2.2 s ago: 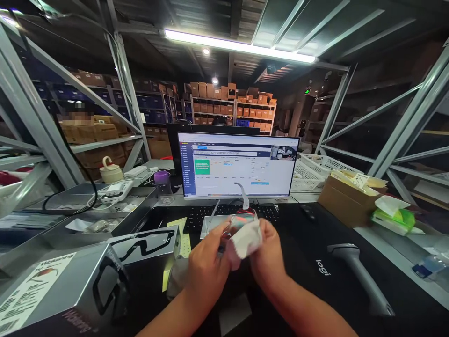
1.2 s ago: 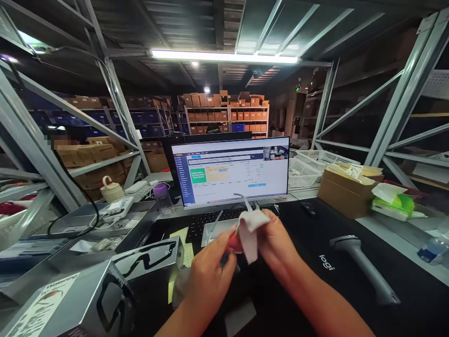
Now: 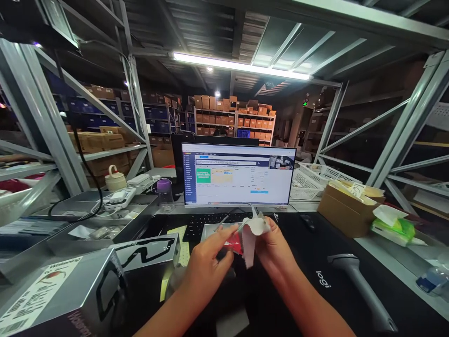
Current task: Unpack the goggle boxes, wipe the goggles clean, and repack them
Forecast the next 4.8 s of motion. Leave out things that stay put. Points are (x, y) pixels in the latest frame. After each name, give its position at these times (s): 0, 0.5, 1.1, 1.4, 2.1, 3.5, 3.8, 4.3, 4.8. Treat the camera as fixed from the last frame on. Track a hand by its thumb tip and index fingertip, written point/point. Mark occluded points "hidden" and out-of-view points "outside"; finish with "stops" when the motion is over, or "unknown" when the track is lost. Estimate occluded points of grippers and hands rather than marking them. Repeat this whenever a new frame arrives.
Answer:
mirrored sports goggles: (239, 238) (228, 228) (240, 233) (248, 230) (243, 237) (231, 234) (239, 253) (243, 278) (237, 271)
white cleaning cloth: (253, 236) (244, 248) (232, 264) (252, 249) hidden hidden (272, 248) (237, 283) (255, 281)
left hand: (228, 248)/(239, 227) (212, 239)/(220, 216) (230, 254)/(233, 229) (234, 253)/(241, 233) (229, 250)/(241, 229) (204, 240)/(221, 218) (214, 257)/(236, 235) (230, 259)/(238, 251) (228, 261)/(237, 250)

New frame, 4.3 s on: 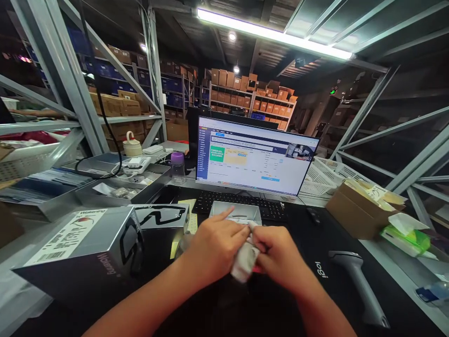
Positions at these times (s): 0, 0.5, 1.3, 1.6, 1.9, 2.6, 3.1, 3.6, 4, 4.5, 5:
mirrored sports goggles: (251, 255) (246, 247) (242, 247) (243, 239) (260, 193) (264, 231) (262, 221) (251, 216) (247, 213) (252, 213) (252, 216)
white cleaning cloth: (245, 258) (263, 260) (258, 268) (247, 267) (266, 227) (287, 221) (281, 220) (247, 239) (241, 244) (251, 235) (281, 224)
left hand: (241, 236)/(249, 230) (239, 237)/(249, 229) (236, 235)/(243, 229) (239, 237)/(242, 238) (228, 219)/(241, 201) (243, 238)/(258, 235) (254, 236)/(260, 237) (245, 234)/(249, 235) (238, 228)/(238, 233) (241, 228)/(240, 235) (237, 223)/(238, 230)
right hand: (262, 252)/(272, 251) (269, 254)/(279, 250) (265, 260)/(276, 252) (263, 254)/(271, 251) (275, 233)/(286, 230) (278, 213)/(294, 223) (276, 213)/(284, 225) (253, 233)/(273, 246) (243, 229)/(259, 245) (253, 228)/(270, 243) (285, 222)/(299, 221)

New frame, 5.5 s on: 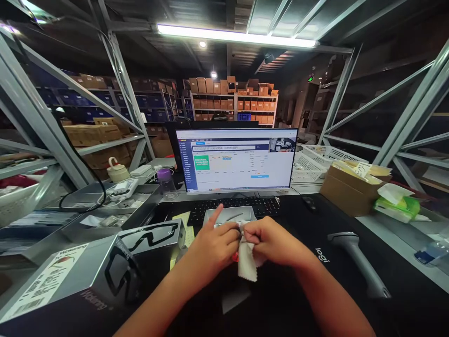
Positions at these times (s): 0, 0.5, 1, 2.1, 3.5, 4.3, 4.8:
mirrored sports goggles: (237, 243) (230, 220) (214, 203) hidden (264, 181) (260, 186) (301, 286)
white cleaning cloth: (247, 259) (287, 207) (286, 241) stops
grey drawstring pouch: (184, 258) (184, 258) (184, 258) (184, 258) (221, 258) (223, 282) (224, 274)
left hand: (241, 248)/(241, 250) (210, 229)/(211, 234) (197, 207)/(199, 205) (229, 246)/(223, 244) (233, 251)/(227, 252) (198, 288)/(206, 287) (226, 303)/(231, 287)
right hand: (258, 249)/(262, 245) (287, 211)/(293, 209) (241, 233)/(230, 221) unknown

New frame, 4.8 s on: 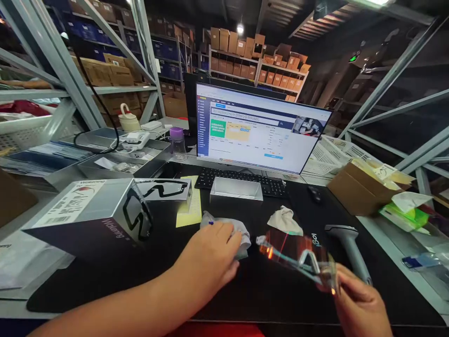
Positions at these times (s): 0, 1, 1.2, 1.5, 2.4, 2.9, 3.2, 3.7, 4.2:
mirrored sports goggles: (298, 259) (250, 269) (255, 268) (255, 264) (244, 269) (222, 269) (232, 251) hidden hidden
grey drawstring pouch: (230, 234) (225, 233) (217, 231) (215, 234) (201, 243) (196, 243) (196, 239) (220, 227) (226, 242)
left hand: (229, 256)/(235, 245) (232, 238)/(227, 254) (231, 249)/(227, 265) (229, 261)/(229, 275) (218, 278)/(224, 287) (195, 265)/(202, 273) (213, 254)/(206, 270) (239, 265)/(235, 275) (232, 292)/(215, 264)
right hand: (322, 281)/(319, 274) (280, 295)/(274, 285) (280, 283)/(272, 271) (280, 273)/(272, 265) (262, 275)/(256, 266) (250, 275)/(239, 264) (250, 251)/(238, 248) (256, 246)/(242, 241) (245, 254)/(241, 258)

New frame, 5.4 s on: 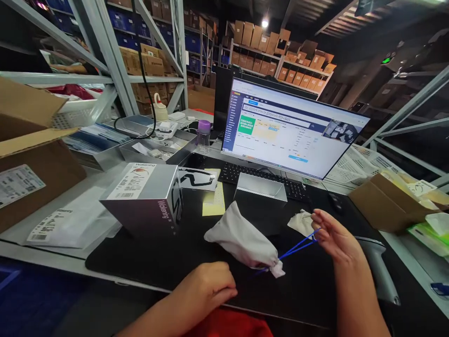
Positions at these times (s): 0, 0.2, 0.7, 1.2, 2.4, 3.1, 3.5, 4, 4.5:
grey drawstring pouch: (243, 241) (248, 232) (245, 237) (262, 223) (240, 216) (254, 233) (247, 241) (284, 191) (259, 239)
black zippered goggle case: hidden hidden hidden (266, 266) (266, 266) (266, 266) (266, 266) (266, 266) (246, 262)
left hand: (237, 287)/(234, 297) (235, 270)/(240, 275) (278, 324)/(290, 317) (250, 243)/(241, 208) (245, 219)/(234, 203) (254, 267)/(238, 205) (260, 258)/(252, 225) (253, 275)/(256, 254) (239, 268)/(256, 260)
right hand: (324, 213)/(319, 213) (345, 218)/(335, 210) (279, 261)/(267, 257) (296, 215)/(293, 204) (273, 225)/(271, 174) (285, 207)/(292, 205) (278, 249)/(253, 214) (274, 191)/(279, 164) (266, 248)/(259, 227)

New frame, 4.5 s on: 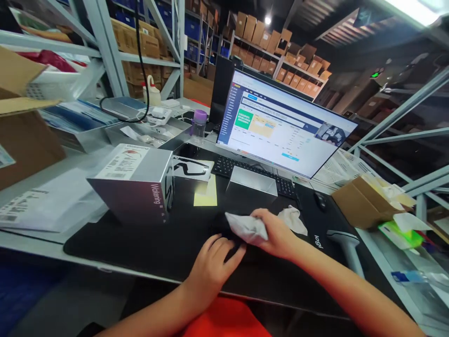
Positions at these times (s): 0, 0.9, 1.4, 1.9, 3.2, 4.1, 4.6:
grey drawstring pouch: (248, 228) (236, 234) (235, 242) (235, 237) hidden hidden hidden
black zippered goggle case: (239, 243) (248, 231) (247, 237) (251, 228) (272, 203) (285, 213) (229, 209)
left hand: (227, 255)/(244, 248) (232, 253)/(225, 237) (221, 264)/(217, 251) (217, 250)/(222, 234) (260, 225)/(254, 196) (244, 219)/(246, 193) unknown
right hand: (255, 237)/(249, 217) (257, 265)/(253, 247) (249, 278)/(253, 257) (260, 230)/(252, 209) (278, 219)/(285, 189) (291, 188)/(273, 193) (225, 218)/(214, 229)

